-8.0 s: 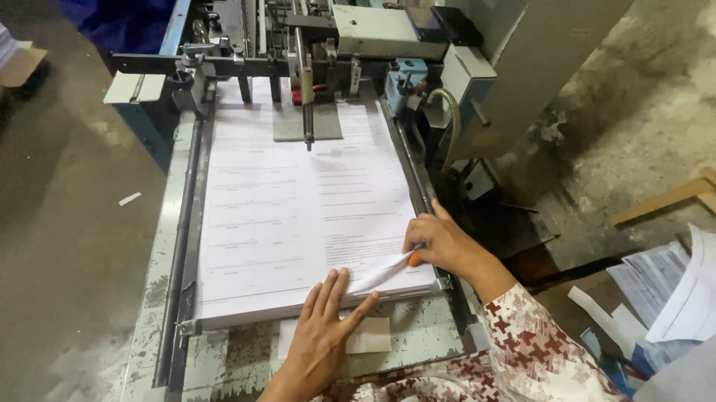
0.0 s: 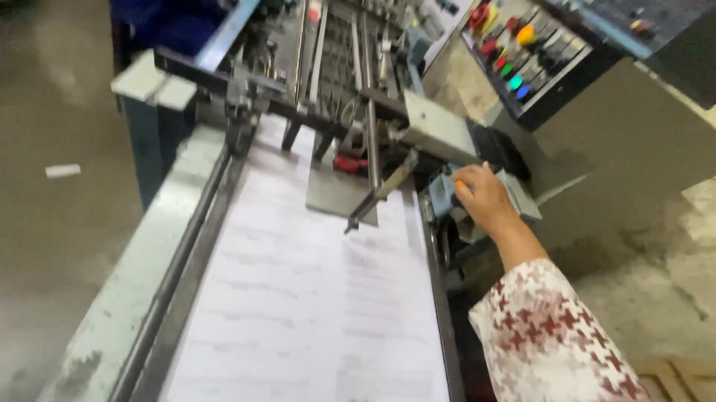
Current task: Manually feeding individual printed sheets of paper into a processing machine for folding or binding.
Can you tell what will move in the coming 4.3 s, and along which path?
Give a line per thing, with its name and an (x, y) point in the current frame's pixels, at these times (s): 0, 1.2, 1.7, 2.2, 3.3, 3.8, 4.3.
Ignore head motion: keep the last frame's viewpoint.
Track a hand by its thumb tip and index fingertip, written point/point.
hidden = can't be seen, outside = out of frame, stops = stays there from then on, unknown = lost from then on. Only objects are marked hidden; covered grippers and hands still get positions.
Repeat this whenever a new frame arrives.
right hand: (450, 186)/(450, 189) (452, 182)/(448, 196) (476, 181)/(466, 189) (465, 192)/(461, 186) (464, 183)/(475, 188) (452, 190)/(463, 195) (456, 176)/(471, 190)

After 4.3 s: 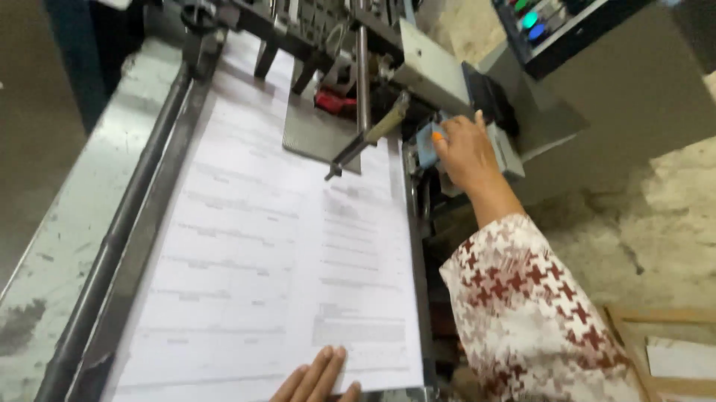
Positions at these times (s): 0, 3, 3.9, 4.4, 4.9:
right hand: (436, 139)/(450, 154) (380, 384)/(365, 358) outside stops

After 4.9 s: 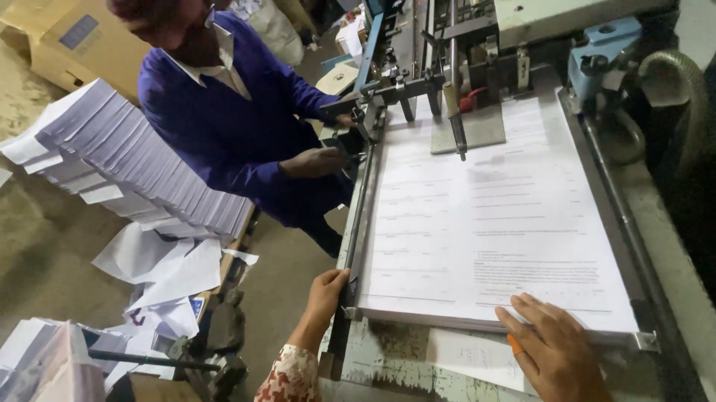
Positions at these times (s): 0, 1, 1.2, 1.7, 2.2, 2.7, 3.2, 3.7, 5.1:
left hand: (348, 270)/(355, 281) (342, 282)/(342, 275) (362, 298)/(354, 271) (487, 352)/(486, 320) (525, 349)/(520, 312) (517, 356)/(513, 309) (501, 338)/(507, 305) (502, 334)/(507, 303) (483, 340)/(513, 318)
right hand: (513, 339)/(500, 312) (527, 337)/(498, 313) (519, 335)/(500, 315) (519, 333)/(498, 314) (527, 325)/(517, 306) (519, 333)/(512, 319) (525, 345)/(506, 320) (535, 346)/(509, 318) (618, 323)/(598, 294)

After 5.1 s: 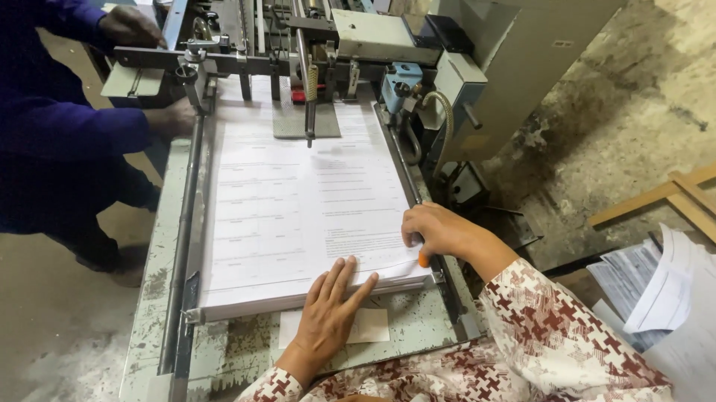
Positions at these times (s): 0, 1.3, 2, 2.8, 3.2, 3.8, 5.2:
printed paper sheet: hidden hidden hidden (313, 192) (314, 190) (308, 122) hidden
printed paper sheet: hidden hidden hidden hidden hidden (314, 212) (312, 191)
left hand: (342, 305)/(372, 276) (359, 301)/(367, 277) (367, 304)/(377, 277) (352, 303)/(376, 278) (346, 308)/(379, 279) (348, 307)/(379, 276) (352, 306)/(381, 280)

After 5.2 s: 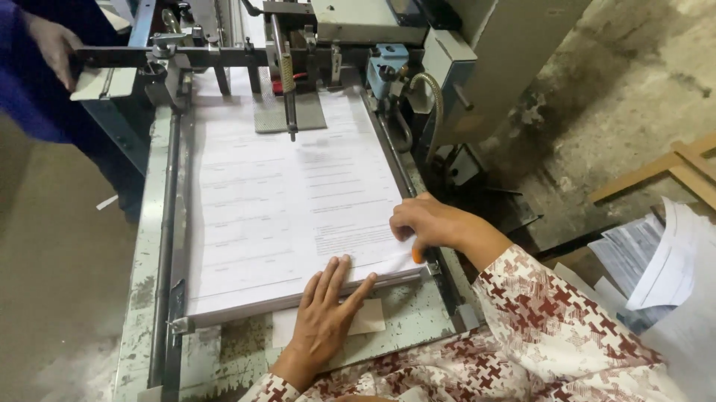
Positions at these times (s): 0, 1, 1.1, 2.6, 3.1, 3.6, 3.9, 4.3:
printed paper sheet: hidden hidden hidden (294, 189) (288, 148) hidden hidden hidden
printed paper sheet: hidden hidden hidden hidden (299, 253) (294, 186) (291, 179) hidden
right hand: (419, 262)/(408, 241) (421, 262)/(407, 242) (420, 260)/(407, 239) (418, 261)/(408, 247) (420, 266)/(404, 248) (410, 250)/(410, 243) (420, 263)/(405, 243) (411, 255)/(413, 247)

